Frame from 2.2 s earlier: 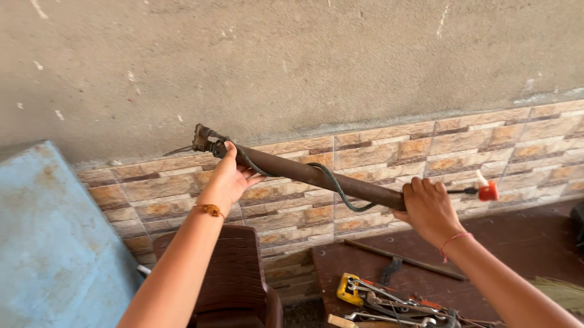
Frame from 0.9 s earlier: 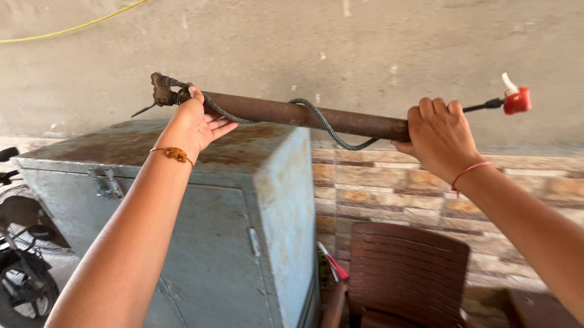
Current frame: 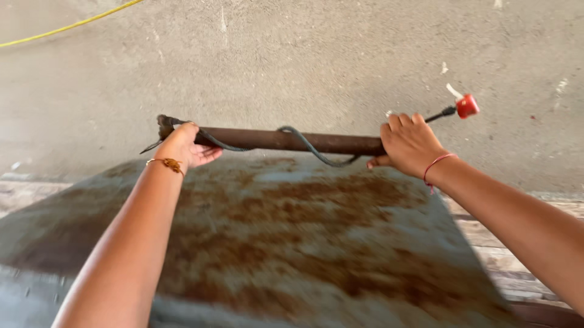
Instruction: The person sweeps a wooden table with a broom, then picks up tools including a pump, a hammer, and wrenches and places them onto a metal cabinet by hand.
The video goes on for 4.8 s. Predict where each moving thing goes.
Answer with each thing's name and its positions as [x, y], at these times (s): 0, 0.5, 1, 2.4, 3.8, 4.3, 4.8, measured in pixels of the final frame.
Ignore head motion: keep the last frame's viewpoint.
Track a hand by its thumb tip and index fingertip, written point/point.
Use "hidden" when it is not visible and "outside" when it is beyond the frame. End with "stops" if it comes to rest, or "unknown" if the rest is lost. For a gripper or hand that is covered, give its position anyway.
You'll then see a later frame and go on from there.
rusty hand air pump with hose: [287, 140] [270, 147] [281, 159] [284, 152] [279, 152] [295, 153] [301, 154]
left hand: [196, 123]/[208, 130] [222, 141]/[230, 148] [224, 163]/[224, 167] [232, 173]/[239, 155] [253, 171]/[261, 158] [269, 171]/[277, 158] [274, 175]/[277, 164]
right hand: [369, 170]/[395, 137] [354, 178]/[379, 153] [347, 178]/[371, 160] [388, 151]/[385, 150] [337, 170]/[346, 158] [368, 178]/[371, 164] [383, 177]/[388, 167]

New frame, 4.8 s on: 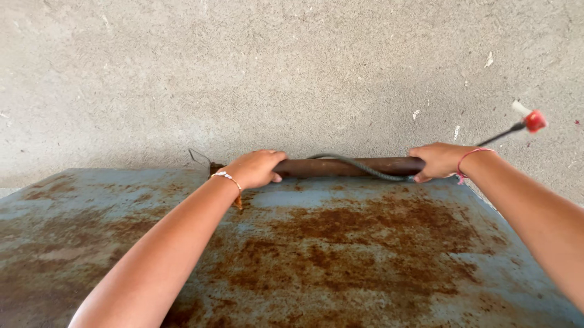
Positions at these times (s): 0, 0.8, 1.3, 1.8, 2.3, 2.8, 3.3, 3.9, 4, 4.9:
rusty hand air pump with hose: [338, 167] [339, 167] [342, 169] [346, 168] [357, 175] [357, 175] [357, 175] [357, 175] [357, 175] hidden
left hand: [279, 182]/[280, 167] [282, 179]/[284, 166] [277, 180]/[286, 161] [279, 174]/[287, 159] [294, 183]/[295, 151] [310, 153]/[307, 115] [398, 165]/[391, 109] outside unknown
right hand: [415, 181]/[415, 167] [407, 178]/[398, 160] [406, 183]/[394, 157] [409, 184]/[397, 156] [389, 166]/[378, 143] [397, 156]/[385, 134] [527, 198]/[506, 154] outside unknown

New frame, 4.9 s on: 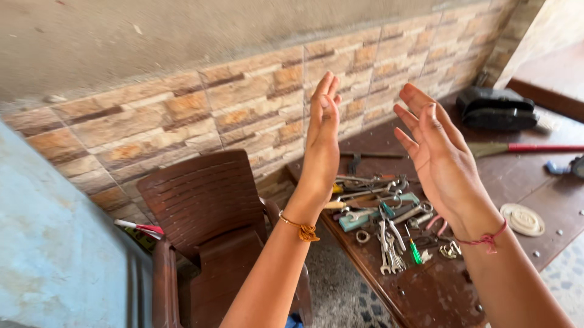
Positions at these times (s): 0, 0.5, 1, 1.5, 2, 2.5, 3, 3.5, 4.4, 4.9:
rusty claw hammer: hidden hidden [364, 193] [364, 193] [359, 205] [363, 199] [362, 171] [359, 141] [260, 105] [27, 66]
left hand: [323, 97]/[325, 72] [349, 120]/[350, 116] [347, 142]/[349, 145] [344, 185]/[343, 191] [348, 204]/[334, 203] [345, 198]/[335, 196] [345, 171]/[334, 166] [337, 142]/[327, 137] [219, 116]/[203, 105] outside
right hand: [432, 107]/[406, 89] [420, 126]/[405, 122] [388, 140]/[378, 142] [372, 182]/[368, 184] [372, 203]/[370, 207] [373, 198]/[371, 200] [375, 168]/[372, 169] [371, 136]/[368, 138] [280, 92]/[274, 94] [62, 41]/[48, 51]

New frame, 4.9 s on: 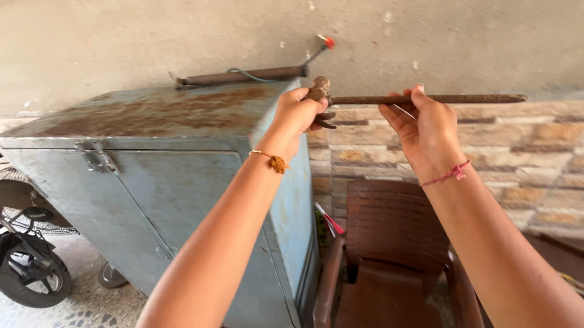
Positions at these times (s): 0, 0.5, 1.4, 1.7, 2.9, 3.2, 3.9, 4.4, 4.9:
rusty claw hammer: [388, 99] [279, 67] [266, 90] stops
left hand: [325, 102]/[326, 99] [232, 80]/[235, 78] [236, 94]/[239, 96] [237, 96]/[238, 98] [236, 98]/[232, 100] [239, 99]/[238, 95] [235, 98]/[238, 92] [230, 72]/[235, 68] [230, 65]/[232, 54]
right hand: [421, 86]/[409, 92] [304, 52]/[292, 65] [281, 81]/[282, 98] [282, 88]/[284, 102] [273, 83]/[278, 88] [271, 83]/[277, 85] [281, 88]/[278, 88] [266, 73]/[269, 62] [266, 72]/[262, 59]

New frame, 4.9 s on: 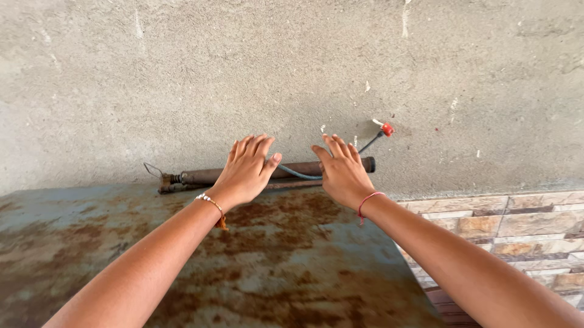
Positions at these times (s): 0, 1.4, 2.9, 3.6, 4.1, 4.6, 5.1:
left hand: [279, 158]/[270, 137] outside outside outside outside outside outside
right hand: [324, 165]/[316, 146] outside outside outside outside outside outside

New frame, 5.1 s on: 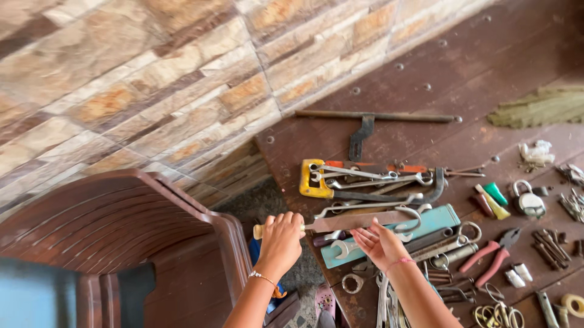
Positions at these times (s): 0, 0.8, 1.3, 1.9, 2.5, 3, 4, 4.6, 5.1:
flat metal file with wooden handle: [342, 221] [353, 194] [275, 198] outside hidden hidden hidden hidden hidden
left hand: [301, 230]/[299, 226] [305, 253]/[294, 239] [250, 255]/[229, 221] outside unknown
right hand: [376, 220]/[370, 226] [371, 183]/[373, 182] [305, 171]/[309, 174] outside unknown

